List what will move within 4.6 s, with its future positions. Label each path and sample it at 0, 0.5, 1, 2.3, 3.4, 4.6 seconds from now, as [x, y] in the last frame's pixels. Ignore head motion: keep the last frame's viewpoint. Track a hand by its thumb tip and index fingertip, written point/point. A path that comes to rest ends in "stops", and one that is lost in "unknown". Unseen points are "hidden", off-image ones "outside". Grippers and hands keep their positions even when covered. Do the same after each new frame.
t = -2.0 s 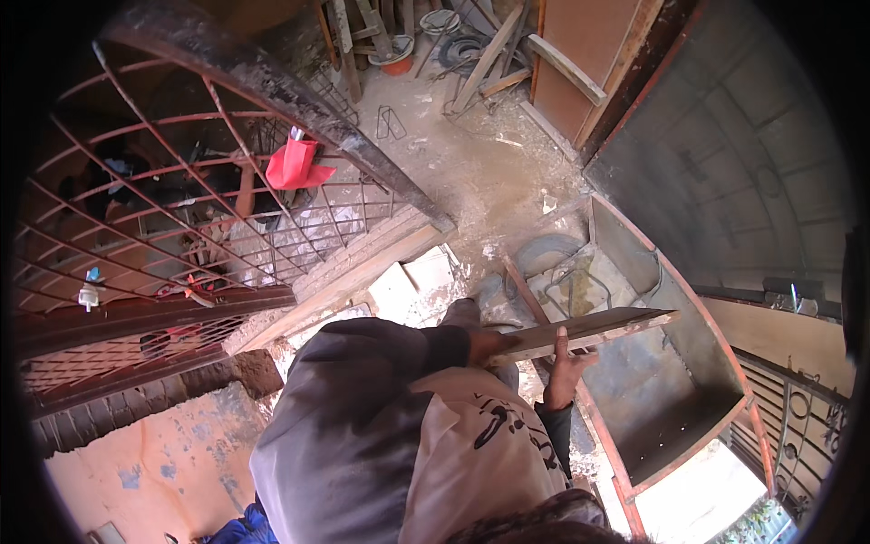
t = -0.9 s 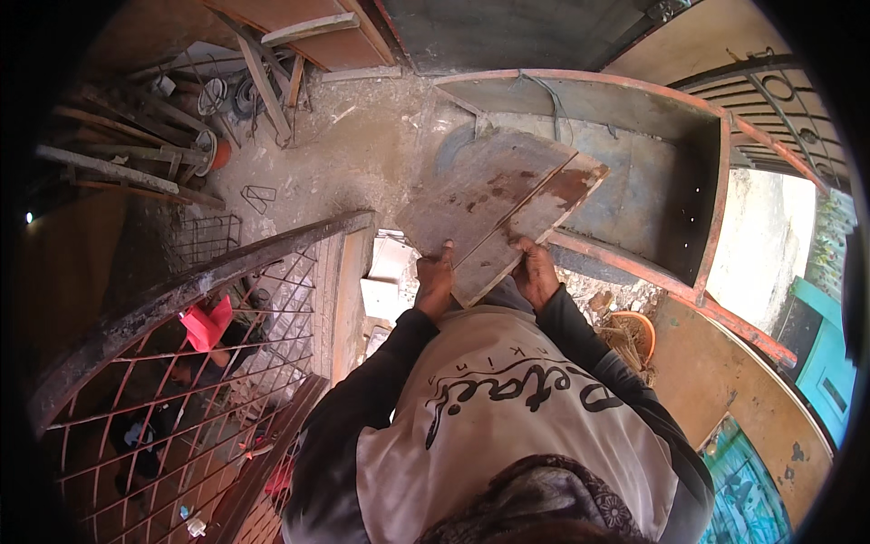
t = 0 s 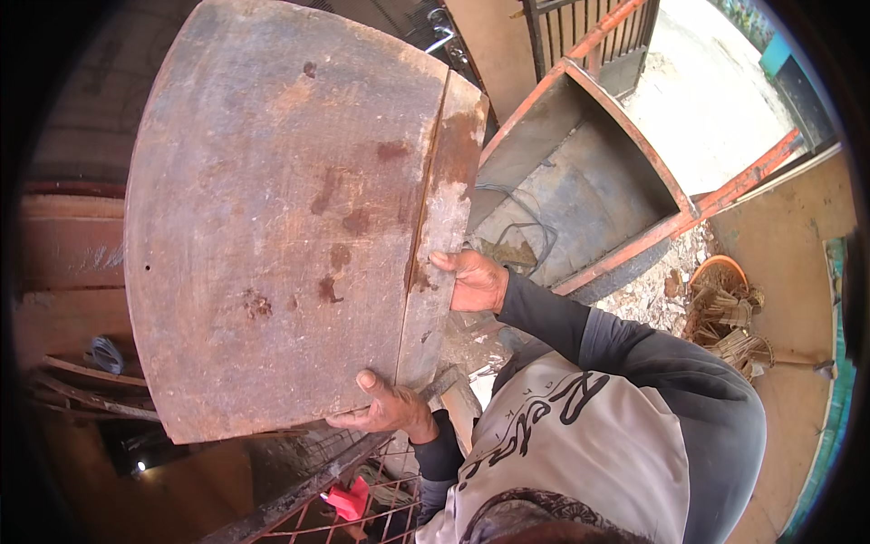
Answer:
wide brown wooden board: [279, 224] [310, 180] [464, 96] [672, 320] [621, 391] [613, 453]
narrow stained wooden plank: [443, 224] [456, 225] [562, 268] [595, 372] [563, 416] [551, 453]
left hand: [358, 369]/[321, 393] [317, 355]/[290, 313] [304, 284]/[321, 218] [604, 213]/[622, 225] [600, 310]/[604, 318] [627, 394]/[631, 396]
right hand: [436, 254]/[402, 258] [440, 256]/[415, 254] [504, 306]/[494, 263] [594, 368]/[614, 349] [451, 537]/[455, 533] [417, 384]/[419, 379]

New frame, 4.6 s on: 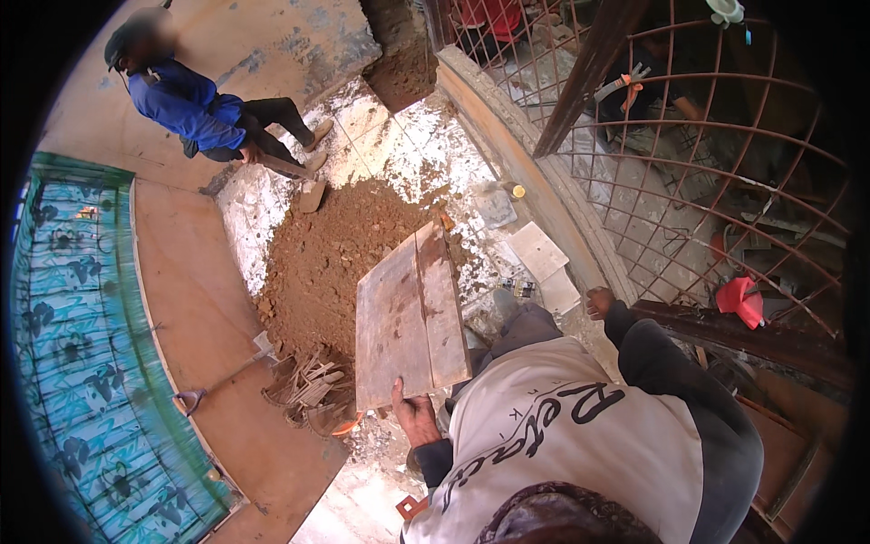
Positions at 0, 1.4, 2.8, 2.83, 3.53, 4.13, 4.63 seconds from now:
wide brown wooden board: [391, 324] [387, 333] [413, 306] [412, 305] [418, 299] [401, 279] [366, 226]
narrow stained wooden plank: [443, 302] [444, 319] [465, 297] [465, 299] [464, 288] [460, 264] [431, 219]
left hand: [402, 380]/[398, 371] [386, 383]/[385, 375] [397, 360]/[399, 351] [398, 360]/[399, 351] [413, 355]/[407, 348] [405, 323]/[403, 319] [371, 260]/[372, 260]
right hand: [589, 291]/[589, 295] [567, 340]/[566, 341] [475, 257]/[489, 247] [479, 262]/[494, 252] [478, 279]/[484, 269] [480, 242]/[490, 243] [438, 175]/[450, 172]

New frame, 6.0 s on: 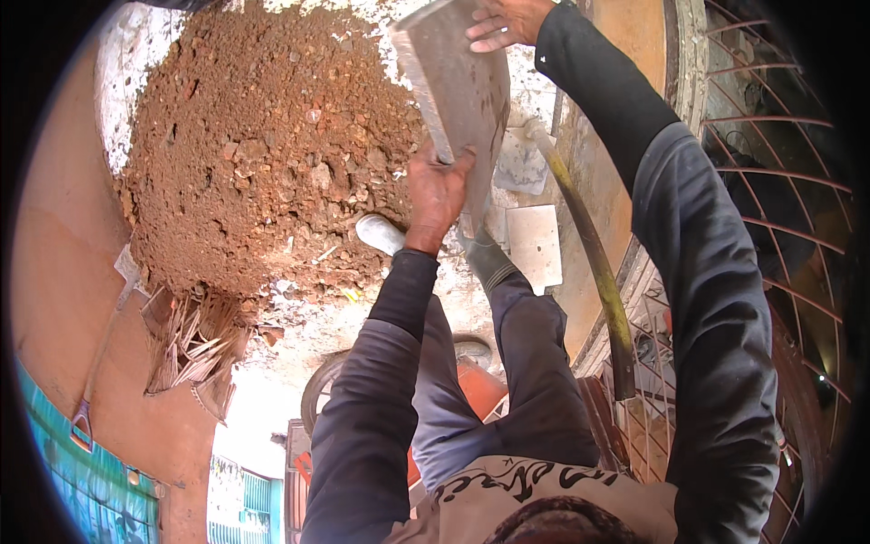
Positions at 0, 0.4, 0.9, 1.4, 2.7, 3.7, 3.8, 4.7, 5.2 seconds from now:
wide brown wooden board: [455, 95] [532, 113] [507, 36] [417, 57] [341, 210] [312, 239] [310, 239] [309, 246] [339, 154]
narrow stained wooden plank: hidden hidden [438, 93] [438, 93] [459, 126] [405, 142] [403, 143] [396, 162] [435, 106]
left hand: [471, 149]/[461, 131] [544, 206]/[524, 155] [511, 140]/[496, 88] [436, 97]/[425, 104] [288, 275]/[302, 261] [239, 303]/[262, 272] [239, 303]/[260, 272] [240, 284]/[265, 261] [261, 162]/[274, 155]
right hand: outside [559, 57]/[556, 63] [554, 32]/[544, 23] [451, 147]/[455, 108] [451, 124]/[454, 110] [465, 182]/[459, 132] [465, 184]/[459, 134] [423, 180]/[432, 132] [456, 111]/[463, 107]

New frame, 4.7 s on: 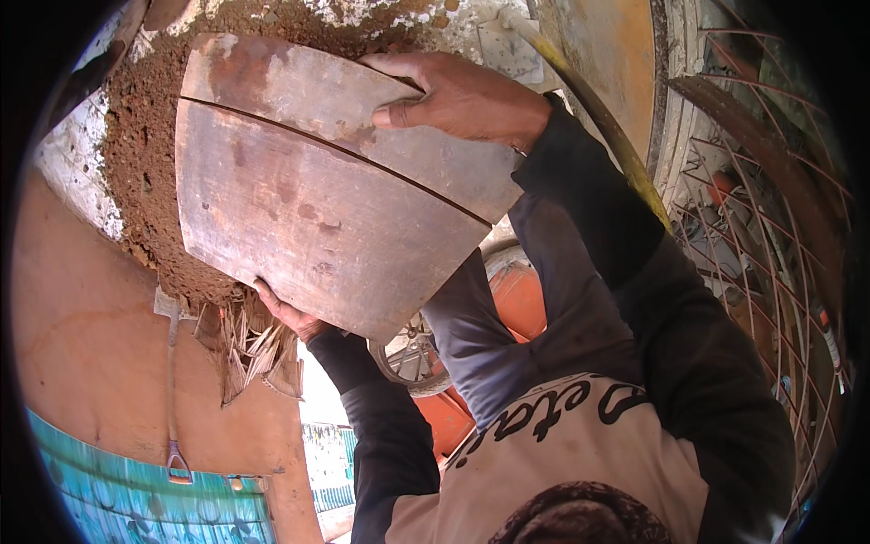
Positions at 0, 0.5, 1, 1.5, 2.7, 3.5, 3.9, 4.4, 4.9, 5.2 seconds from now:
wide brown wooden board: [310, 218] [300, 122] [328, 32] outside outside outside outside [361, 2] stops
narrow stained wooden plank: [353, 109] [386, 32] outside hidden hidden hidden hidden hidden hidden hidden
left hand: [256, 284]/[275, 249] [225, 171]/[238, 155] [287, 20]/[283, 29] outside/[323, 9] [427, 4]/[404, 1] [399, 8]/[371, 10] [392, 8]/[376, 9] [376, 14]/[360, 17] [364, 23]/[348, 32] [370, 17]/[354, 24]
right hand: [377, 122]/[373, 65] [404, 30]/[415, 23] [381, 12]/[390, 7] [386, 33]/[381, 30] unknown

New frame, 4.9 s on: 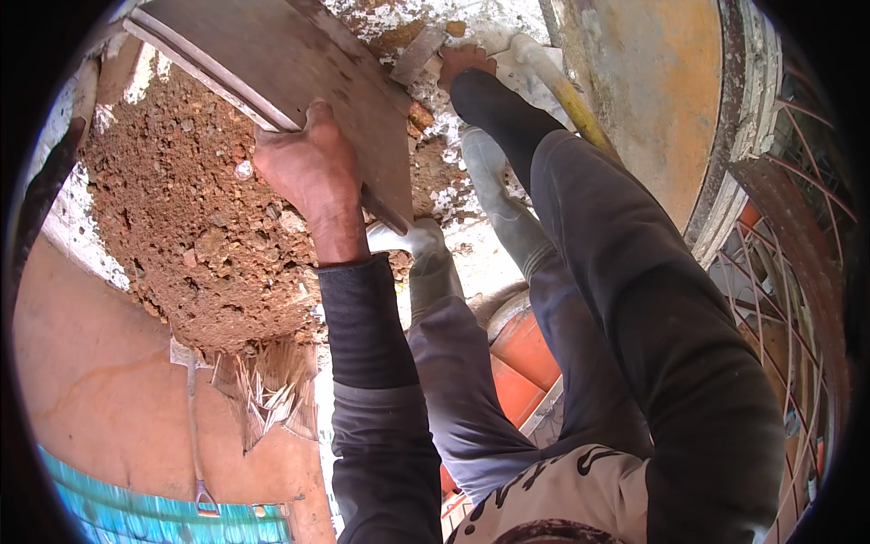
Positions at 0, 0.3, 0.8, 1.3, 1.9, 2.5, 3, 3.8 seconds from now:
wide brown wooden board: [299, 82] [304, 73] [303, 66] [320, 59] [311, 55] [346, 62] [308, 41] [302, 48]
short wooden-handled hammer: [428, 58] [444, 60] outside hidden [67, 138] hidden hidden hidden
left hand: [322, 105]/[305, 117] [328, 93]/[310, 102] [333, 98]/[318, 109] [350, 80]/[333, 97] [351, 81]/[332, 90] [361, 73]/[338, 88] [365, 75]/[354, 92] [343, 83]/[320, 82]
right hand: [445, 70]/[450, 48] [438, 81]/[440, 72] [461, 37]/[470, 27] [346, 24]/outside unknown

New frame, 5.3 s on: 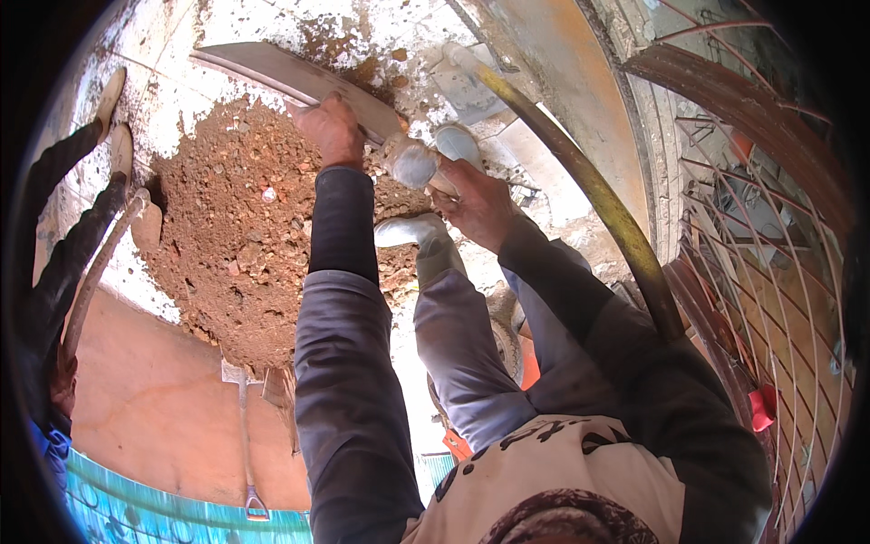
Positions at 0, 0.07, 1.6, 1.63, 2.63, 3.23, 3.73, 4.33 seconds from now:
wide brown wooden board: [299, 84] [299, 83] [301, 227] [303, 230] [360, 304] [356, 299] [371, 250] [387, 248]
narrow stained wooden plank: hidden hidden [360, 143] [361, 147] [397, 214] [409, 225] [446, 200] [470, 201]
short wooden-handled hammer: [424, 169] [422, 161] [487, 174] [487, 170] [287, 98] stops
left hand: [338, 90]/[295, 93] [333, 94]/[293, 97] [284, 291]/[286, 274] [287, 300]/[289, 282] [361, 372]/[359, 349] [338, 338]/[346, 321] [345, 263]/[358, 251] [347, 252]/[361, 241]
right hand: [439, 194]/[434, 156] [439, 194]/[435, 153] [487, 196]/[495, 177] [485, 192]/[493, 174] [388, 216]/[381, 179] [383, 242]/[381, 187] [418, 258]/[408, 207] [436, 271]/[429, 218]

